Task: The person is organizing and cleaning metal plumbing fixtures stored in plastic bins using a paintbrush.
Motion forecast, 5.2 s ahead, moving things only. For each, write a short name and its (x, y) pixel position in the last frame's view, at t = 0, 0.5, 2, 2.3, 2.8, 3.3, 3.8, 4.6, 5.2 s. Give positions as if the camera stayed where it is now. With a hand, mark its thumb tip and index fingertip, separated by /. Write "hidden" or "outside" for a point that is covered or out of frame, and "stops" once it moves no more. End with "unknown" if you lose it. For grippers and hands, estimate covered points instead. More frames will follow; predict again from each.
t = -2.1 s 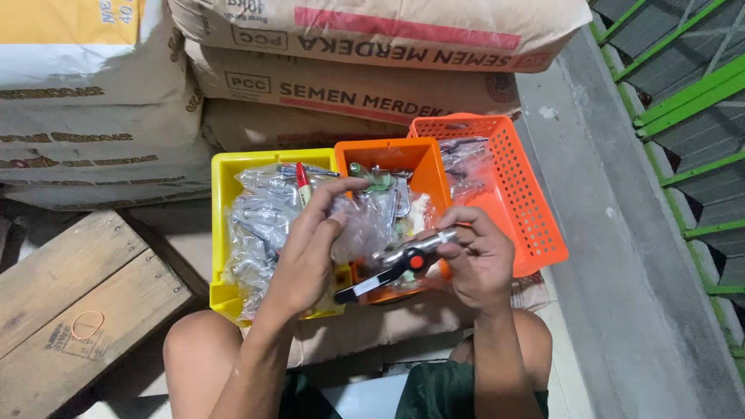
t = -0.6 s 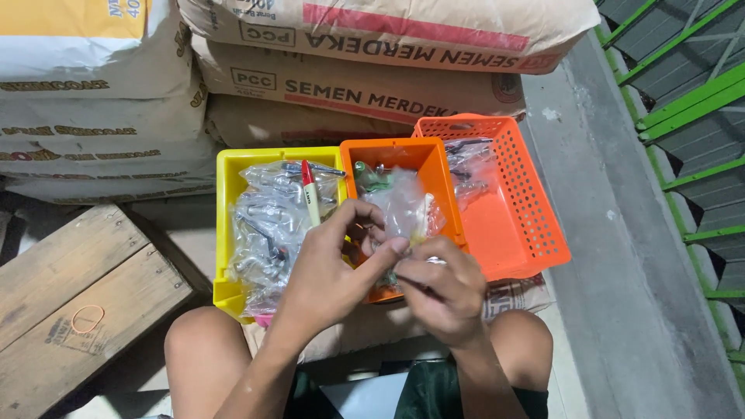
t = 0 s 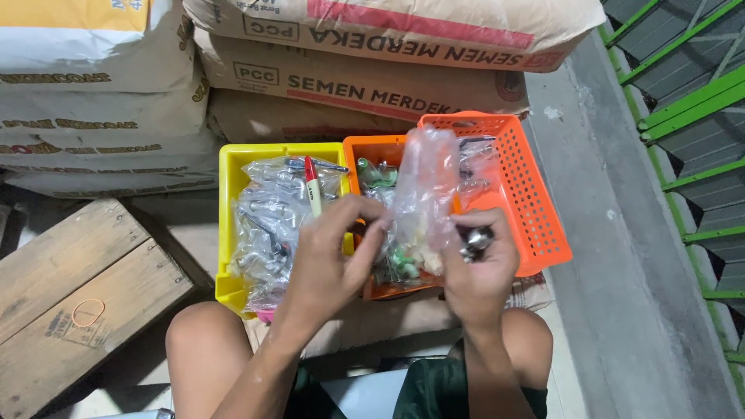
metal faucet with black lever handle: (476, 242) (459, 242) (546, 262) (505, 264) (448, 255) (454, 238) (422, 231) (427, 196) (455, 205)
clear plastic bag: (423, 192) (399, 212) (407, 232) (418, 246) (415, 224) (414, 197) (389, 211) (416, 169) (436, 190)
left hand: (385, 224)/(392, 219) (367, 228)/(362, 195) (421, 252)/(396, 189) (430, 251)/(417, 206) (430, 263)/(417, 206) (416, 246)/(415, 235) (406, 231)/(409, 223) (415, 236)/(418, 214) (415, 238)/(399, 189)
right hand: (444, 226)/(454, 227) (432, 244)/(433, 234) (586, 270)/(608, 235) (532, 269)/(571, 255) (439, 269)/(497, 265) (442, 254)/(502, 265) (406, 237)/(440, 223) (448, 233)/(458, 229) (472, 238)/(502, 240)

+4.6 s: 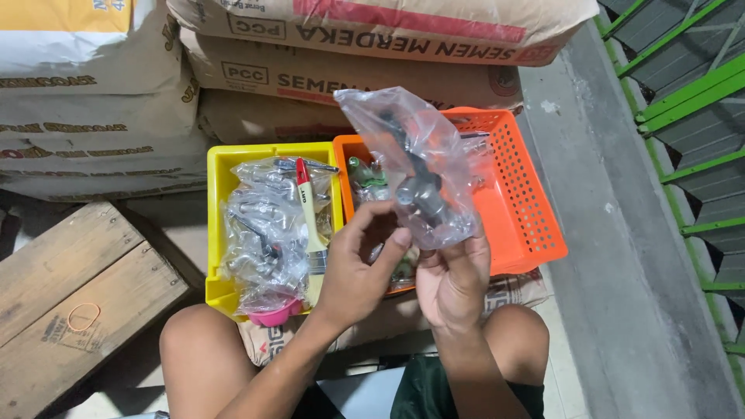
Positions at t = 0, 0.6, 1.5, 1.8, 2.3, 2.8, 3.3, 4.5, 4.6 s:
metal faucet with black lever handle: (421, 192) (450, 201) (427, 235) (421, 231) (406, 242) (423, 220) (431, 202) (391, 240) (386, 244)
clear plastic bag: (410, 165) (430, 187) (385, 225) (401, 229) (394, 238) (399, 208) (412, 187) (382, 237) (378, 244)
left hand: (409, 233)/(412, 210) (408, 235)/(392, 186) (305, 191)/(313, 168) (346, 233)/(337, 168) (309, 204)/(349, 251) (377, 259)/(388, 210) (422, 251)/(415, 279) (329, 215)/(331, 170) (352, 217)/(349, 182)
right hand: (443, 230)/(454, 225) (467, 234)/(497, 236) (457, 256)/(488, 234) (438, 257)/(475, 233) (443, 270)/(478, 242) (435, 253)/(474, 242) (453, 232)/(478, 242) (418, 275)/(453, 254) (410, 277)/(444, 257)

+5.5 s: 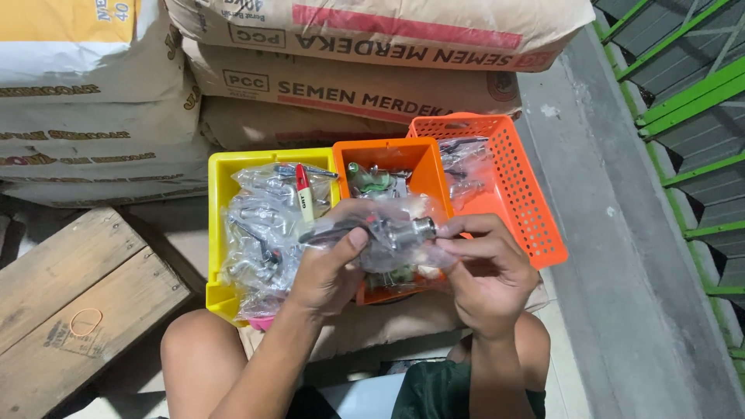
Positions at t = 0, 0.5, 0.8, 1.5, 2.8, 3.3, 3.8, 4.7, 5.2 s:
metal faucet with black lever handle: (384, 235) (417, 256) (415, 256) (400, 257) (388, 246) (390, 247) (400, 249) (406, 250) (400, 254)
clear plastic bag: (384, 237) (428, 261) (424, 258) (401, 261) (383, 246) (381, 248) (392, 245) (406, 246) (399, 250)
left hand: (359, 229)/(374, 211) (406, 282)/(412, 219) (399, 259)/(399, 254) (394, 246)/(403, 239) (386, 227)/(394, 216) (388, 231)/(397, 224) (400, 253)/(393, 205) (399, 250)/(410, 238) (396, 263)/(413, 220)
right hand: (432, 250)/(441, 246) (470, 237)/(465, 237) (476, 229)/(463, 234) (458, 242)/(442, 248) (415, 243)/(403, 227) (415, 248)/(408, 234) (406, 244)/(416, 236) (411, 266)/(428, 204) (420, 260)/(451, 202)

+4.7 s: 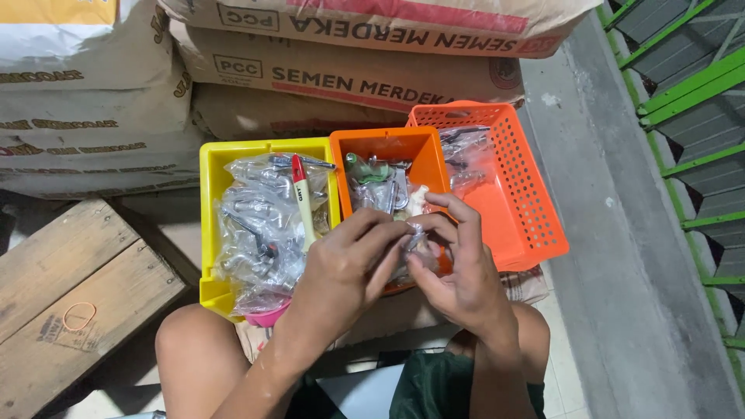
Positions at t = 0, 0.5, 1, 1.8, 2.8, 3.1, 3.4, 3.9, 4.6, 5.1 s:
metal faucet with black lever handle: (413, 249) (404, 253) (402, 256) (418, 224) (474, 187) (463, 186) stops
clear plastic bag: (413, 246) (404, 250) (402, 256) (419, 226) (475, 185) (464, 185) stops
bagged metal faucet with blue handle: hidden hidden hidden hidden hidden hidden hidden (383, 229) (425, 214) (412, 227)
left hand: (401, 245)/(412, 232) (399, 258)/(416, 214) (395, 236)/(398, 229) (385, 239)/(388, 178) (360, 216)/(361, 172) (336, 206)/(335, 163) (346, 203)/(346, 172) (347, 200)/(353, 176) (358, 209)/(368, 187) (384, 232)/(391, 230)
right hand: (412, 261)/(430, 197) (422, 255)/(455, 195) (408, 247)/(415, 229) (435, 230)/(436, 192) (490, 198)/(497, 179) (481, 199)/(508, 174) (398, 223)/(392, 188) (372, 244)/(368, 221) (462, 206)/(439, 199) (430, 236)/(429, 218)

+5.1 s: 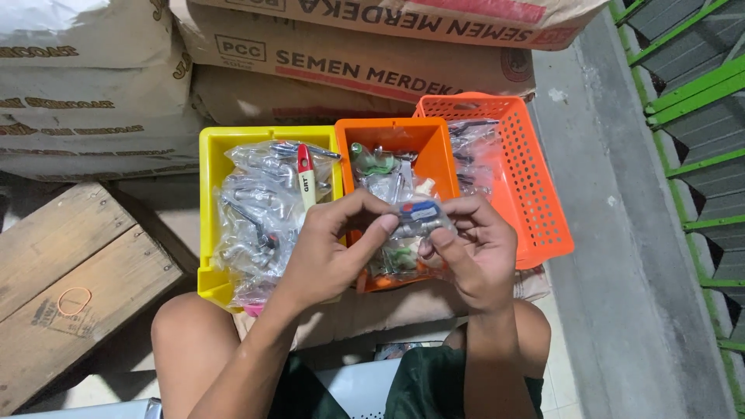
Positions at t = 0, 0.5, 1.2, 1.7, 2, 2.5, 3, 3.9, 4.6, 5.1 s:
bagged metal faucet with blue handle: (419, 221) (426, 214) (429, 215) (419, 235) (443, 229) (441, 217) (444, 223) (414, 232) stops
left hand: (390, 225)/(399, 223) (395, 241)/(401, 212) (393, 238)/(400, 219) (373, 217)/(391, 214) (405, 258)/(416, 223) (403, 241)/(398, 203) (397, 231)/(392, 212) (398, 218)/(401, 217) (389, 216)/(401, 207) (394, 220)/(407, 214)
right hand: (438, 230)/(436, 212) (460, 218)/(453, 206) (474, 232)/(480, 221) (464, 237)/(476, 233) (479, 223)/(498, 232) (454, 222)/(455, 208) (444, 239)/(464, 233) (432, 225)/(427, 236) (427, 217)/(425, 209) (433, 231)/(423, 233)

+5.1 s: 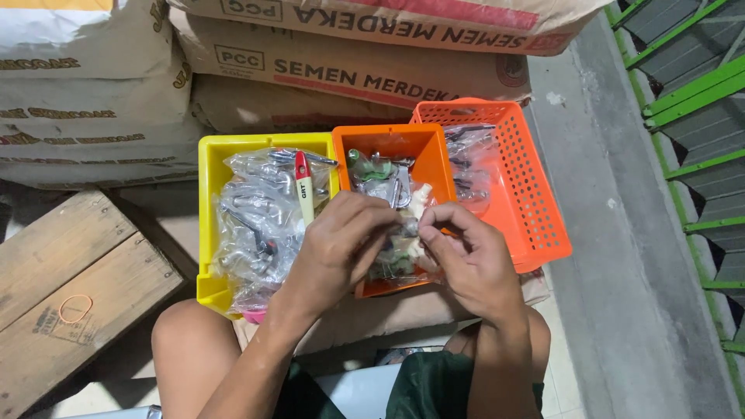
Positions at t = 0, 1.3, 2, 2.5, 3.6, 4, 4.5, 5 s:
left hand: (390, 224)/(403, 218) (383, 211)/(389, 206) (372, 204)/(374, 213) (390, 213)/(378, 211) (375, 222)/(370, 196) (372, 215)/(374, 202) (401, 239)/(413, 221) (386, 231)/(413, 227)
right hand: (429, 234)/(419, 236) (422, 226)/(441, 189) (425, 216)/(422, 209) (405, 246)/(406, 239) (405, 272)/(408, 238) (429, 231)/(416, 235) (438, 227)/(438, 214) (463, 216)/(452, 211)

